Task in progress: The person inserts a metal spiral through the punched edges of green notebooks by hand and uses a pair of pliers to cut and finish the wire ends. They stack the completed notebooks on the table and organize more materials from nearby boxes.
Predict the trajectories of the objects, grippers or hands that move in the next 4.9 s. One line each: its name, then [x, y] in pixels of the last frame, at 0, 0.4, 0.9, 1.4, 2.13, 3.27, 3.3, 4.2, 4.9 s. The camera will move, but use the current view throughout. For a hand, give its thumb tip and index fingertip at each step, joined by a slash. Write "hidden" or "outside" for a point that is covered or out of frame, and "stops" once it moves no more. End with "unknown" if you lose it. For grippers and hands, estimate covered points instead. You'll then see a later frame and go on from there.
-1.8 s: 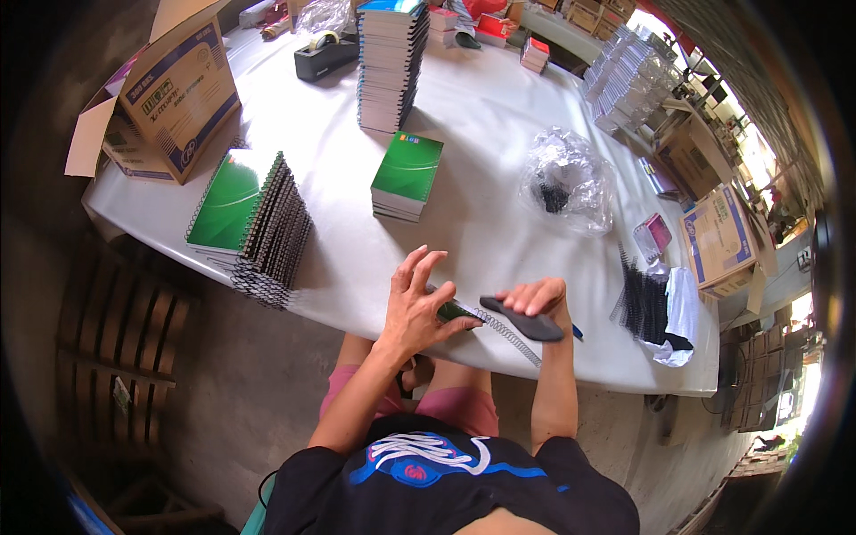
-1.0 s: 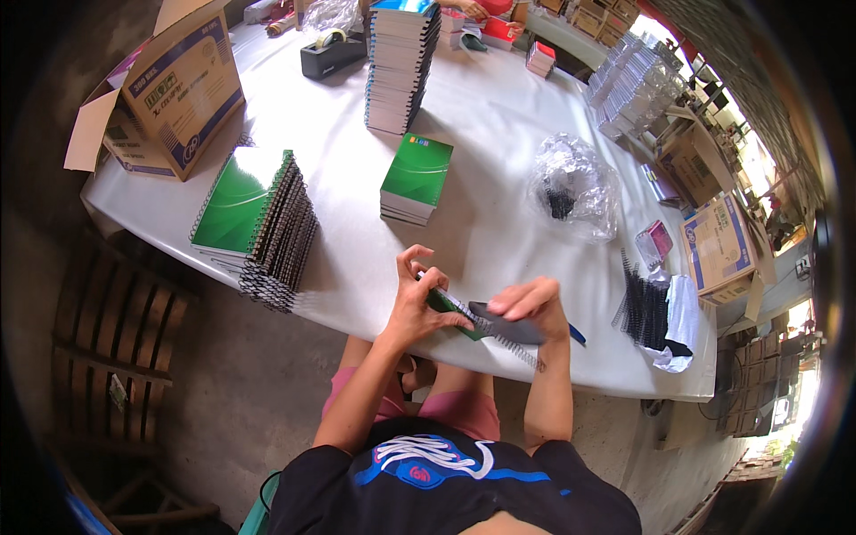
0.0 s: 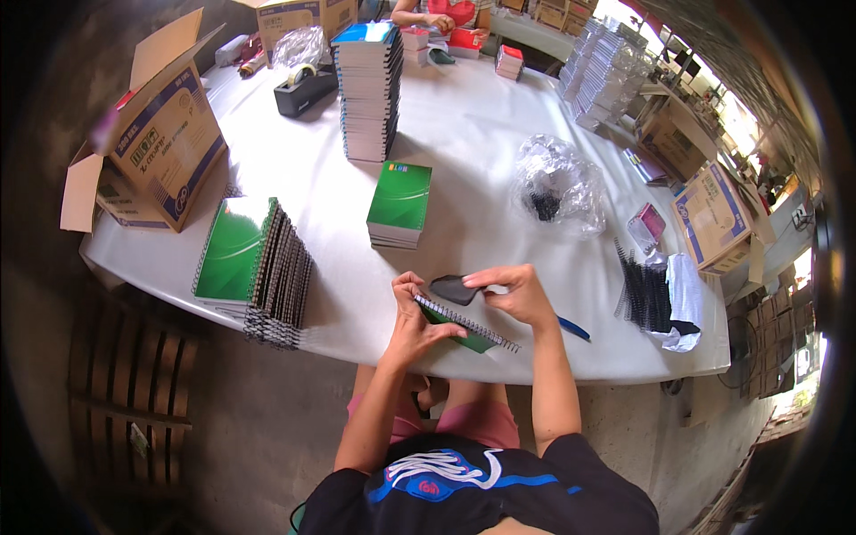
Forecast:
black rubber pad: [460, 289] [550, 273] stops
blue-handled pliers: [571, 328] [557, 329] [610, 317] [499, 340] [492, 354] [556, 324] stops
green notebook: [455, 325] [454, 305] [461, 277] [461, 275] [457, 287] [230, 240] [240, 243] [230, 246] [230, 246]
green notebook: [400, 197] [400, 197] [400, 197] [400, 197] [400, 197] [400, 197] [400, 197] [400, 197] [441, 309]
black metal spiral: [467, 322] [464, 289] [474, 268] [475, 274] [467, 279] [200, 233] [209, 234] [202, 243] [202, 243]
left hand: [466, 334]/[421, 290] [432, 292]/[427, 293] [451, 292]/[443, 273] [449, 306]/[448, 287] [442, 303]/[427, 285] [208, 292]/[186, 272] [214, 290]/[193, 271] [162, 355]/[152, 304] [465, 323]/[446, 282]
right hand: [491, 294]/[474, 280] [544, 342]/[567, 312] [589, 325]/[607, 289] [483, 357]/[481, 319] [491, 365]/[481, 335] [251, 203]/[241, 167] [254, 206]/[248, 176] [367, 173]/[395, 151] [454, 313]/[447, 286]

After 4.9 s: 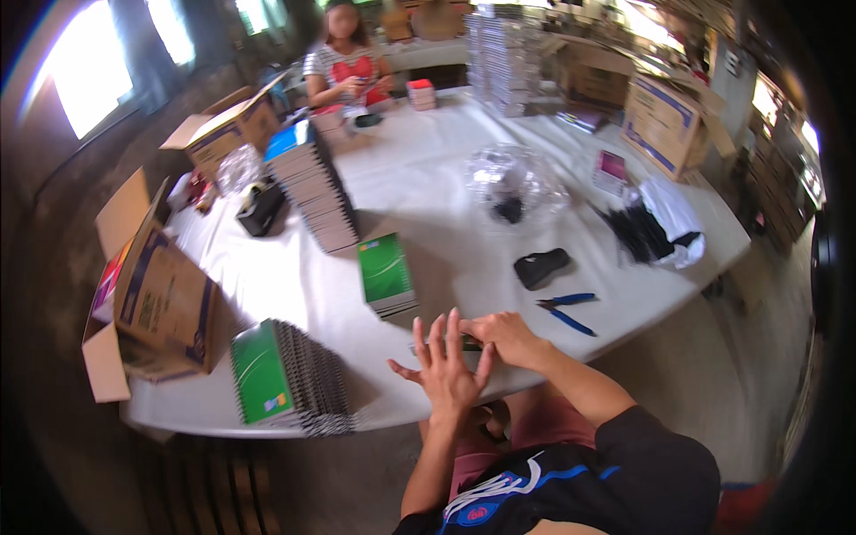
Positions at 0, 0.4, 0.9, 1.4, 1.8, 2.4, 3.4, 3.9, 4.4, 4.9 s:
black rubber pad: [540, 267] [540, 267] [540, 267] [540, 267] [540, 267] [540, 267] [534, 267] [530, 344] [487, 340] [499, 326]
green notebook: [461, 345] [454, 355] [456, 367] [457, 365] [458, 364] [459, 360] [464, 360] stops
black metal spiral: hidden hidden hidden hidden [518, 329] [515, 335] [524, 339] [544, 357] [524, 357] [507, 354]
black metal spiral: hidden hidden hidden [557, 239] [575, 301] stops
left hand: [484, 347]/[450, 322] [483, 344]/[451, 343] [482, 353]/[460, 348] [488, 351]/[465, 350] [489, 352]/[465, 357] [493, 350]/[467, 351] [496, 357]/[460, 355] [495, 363]/[458, 361] [497, 363]/[457, 356] [490, 362]/[442, 347]
right hand: [473, 343]/[456, 324] [609, 236]/[614, 214] [622, 223]/[609, 196] [590, 246]/[557, 219] [520, 335]/[505, 327] [504, 347]/[494, 338] [551, 274]/[530, 264] [528, 347]/[513, 343] [510, 336]/[494, 334] [500, 341]/[488, 338]

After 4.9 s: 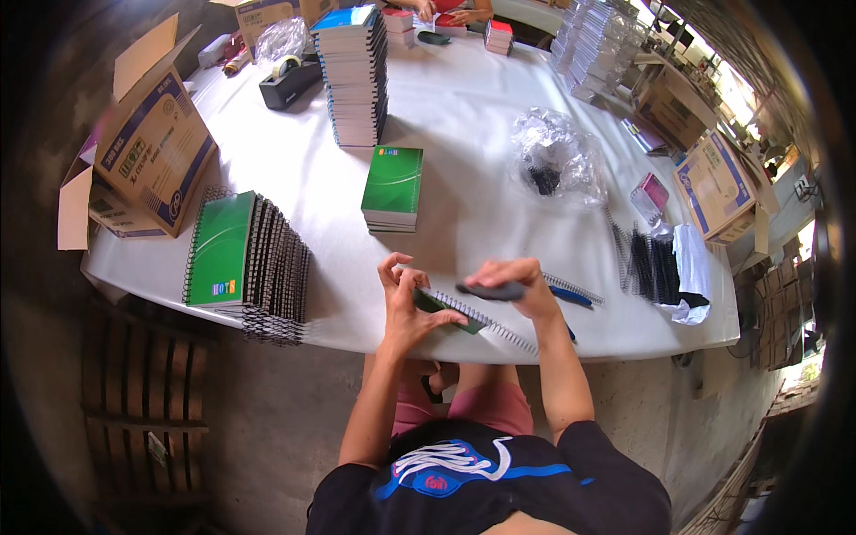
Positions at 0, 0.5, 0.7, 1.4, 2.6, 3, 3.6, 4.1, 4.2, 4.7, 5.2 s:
black rubber pad: [492, 289] [506, 140] [464, 235] [456, 270] stops
blue-handled pliers: [564, 302] [564, 302] [564, 302] [546, 294] [458, 355] [497, 315] [467, 338] stops
green notebook: [444, 309] [448, 307] [446, 309] [447, 310] [441, 266] [379, 282] [306, 156] [227, 263] [220, 249] stops
green notebook: [393, 181] [393, 181] [393, 181] [393, 181] [393, 181] [393, 181] [393, 181] [393, 181] [393, 181] [393, 181] [417, 168]
black metal spiral: [487, 321] [466, 308] [464, 307] [460, 301] [447, 263] [368, 259] [288, 177] [262, 275] [247, 253] stops
left hand: [466, 322]/[424, 285] [464, 319]/[413, 275] [466, 319]/[411, 275] [422, 282]/[415, 286] [429, 303]/[423, 291] [332, 321]/[287, 303] [178, 347]/[147, 325] [185, 311]/[193, 262] [181, 319]/[191, 262] [171, 289]/[196, 242] [309, 508]/[273, 479]
right hand: [489, 305]/[478, 297] [497, 172]/[494, 163] [478, 253]/[466, 240] [533, 304]/[543, 273] [456, 361]/[449, 326] [491, 327]/[492, 298] [322, 79]/[307, 42] [199, 283]/[156, 267] [198, 217]/[178, 169] [255, 181]/[260, 158] [415, 191]/[443, 163]

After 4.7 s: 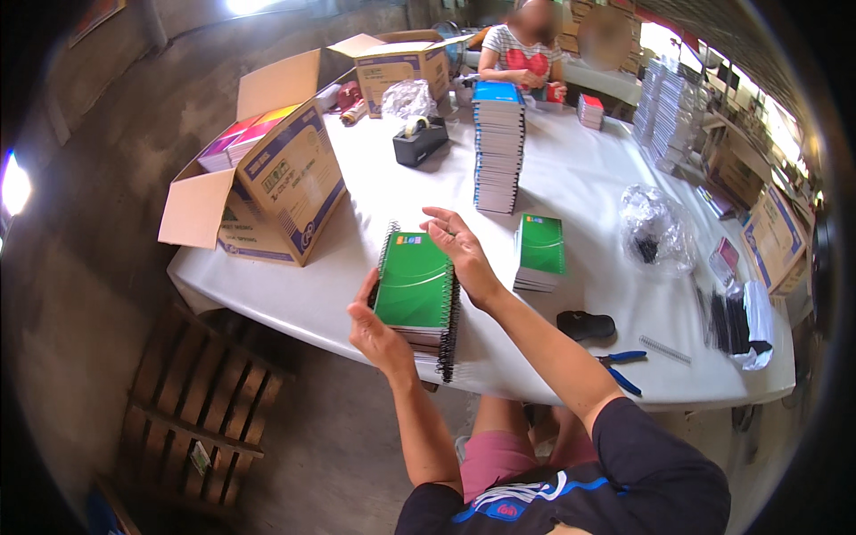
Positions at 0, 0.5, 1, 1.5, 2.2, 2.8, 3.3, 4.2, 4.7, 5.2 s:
black rubber pad: [586, 326] [586, 326] [586, 326] [586, 326] [586, 326] [586, 326] [586, 326] [627, 348] [612, 365] [579, 342]
green notebook: [542, 245] [550, 236] [541, 360] [539, 353] [553, 361] [552, 363] [556, 363] [573, 369] stops
black metal spiral: [665, 349] [665, 349] [665, 349] [609, 361] [630, 356] [632, 374] [616, 359] [630, 377] [623, 381] [599, 367]
left hand: [346, 310]/[366, 272] [530, 503]/[530, 468] [576, 369]/[547, 351] [569, 350]/[546, 347] [588, 362]/[566, 353] [588, 373]/[566, 355] [592, 367]/[568, 354] [595, 377]/[573, 361] [593, 378]/[565, 354] [586, 375]/[547, 333]
right hand: [437, 227]/[433, 207] [550, 256]/[570, 232] [601, 359]/[602, 331] [599, 371]/[602, 351] [606, 362]/[602, 354] [605, 355]/[595, 345] [608, 367]/[605, 356] [620, 360]/[621, 352] [601, 354]/[596, 351] [590, 349]/[585, 339]

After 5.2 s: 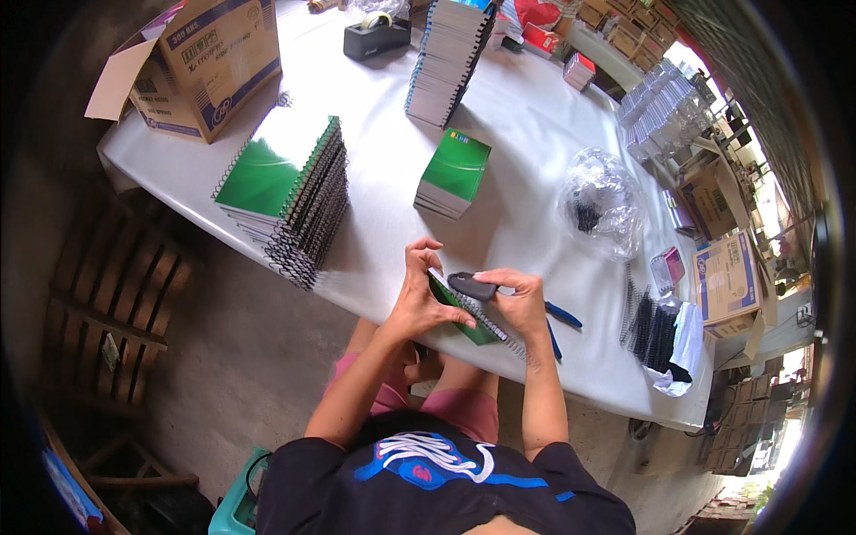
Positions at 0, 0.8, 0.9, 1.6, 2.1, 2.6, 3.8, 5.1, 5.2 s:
black rubber pad: [475, 286] [454, 296] [461, 285] [545, 252] stops
blue-handled pliers: [556, 322] [556, 322] [556, 322] [536, 334] [510, 326] [491, 342] [565, 330] stops
green notebook: [463, 312] [474, 325] [472, 322] [497, 269] [495, 267] [490, 269] [271, 165] [279, 154] [279, 154]
green notebook: [456, 165] [456, 165] [456, 165] [456, 165] [456, 165] [456, 165] [456, 165] [475, 166] [475, 168]
black metal spiral: [487, 322] [488, 326] [489, 323] [508, 267] [506, 265] [504, 263] [236, 140] [247, 142] [247, 142]
left hand: [475, 327]/[440, 264] [472, 332]/[434, 270] [471, 323]/[434, 269] [471, 288]/[468, 267] [464, 292]/[470, 269] [462, 285]/[453, 261] [215, 190]/[239, 156] [429, 246]/[420, 201] [438, 227]/[424, 185]
right hand: [487, 299]/[483, 285] [469, 296]/[460, 280] [482, 282]/[472, 266] [517, 343]/[530, 314] [483, 346]/[494, 311] [489, 353]/[482, 322] [313, 118]/[322, 101] [470, 182]/[485, 177] [471, 183]/[484, 179]

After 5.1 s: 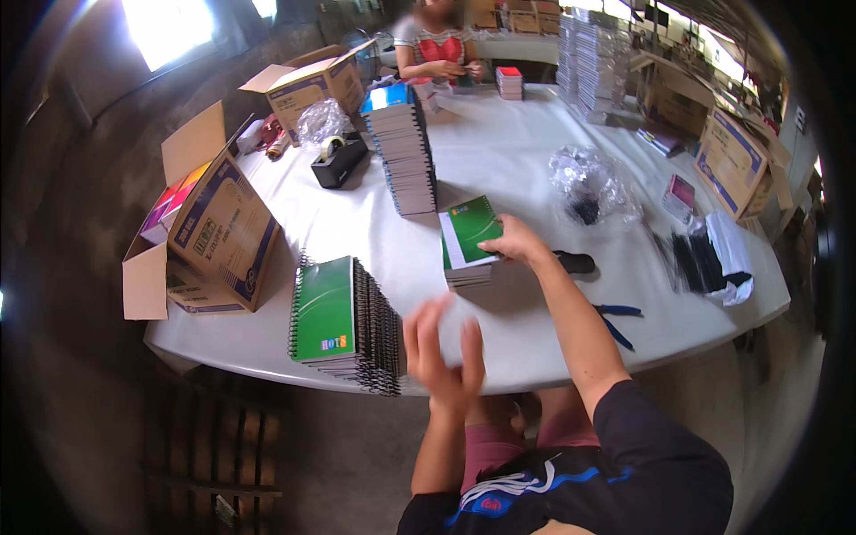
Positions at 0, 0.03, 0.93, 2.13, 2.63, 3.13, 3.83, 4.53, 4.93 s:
black rubber pad: [574, 263] [574, 263] [574, 263] [574, 263] [574, 263] [574, 263] [574, 263] [595, 333] [591, 347]
green notebook: [475, 229] [476, 231] [525, 301] [527, 342] [527, 349] [523, 349] [522, 347] [536, 351] [538, 351]
black metal spiral: hidden hidden hidden [664, 253] [672, 248] [579, 326] [579, 335] [589, 344] [571, 353]
black metal spiral: hidden hidden hidden [643, 246] [600, 262] stops
left hand: [468, 322]/[444, 294] [468, 302]/[441, 277] [533, 308]/[515, 271] [550, 342]/[521, 331] [553, 343]/[522, 336] [557, 341]/[521, 336] [552, 351]/[529, 329] [561, 351]/[526, 341] [561, 352]/[527, 341]
right hand: [479, 244]/[488, 231] [480, 245]/[488, 234] [534, 302]/[524, 282] [669, 233]/[669, 226] [668, 246]/[663, 232] [566, 334]/[560, 323] [576, 335]/[565, 319] [590, 318]/[579, 308] [589, 331]/[583, 326]

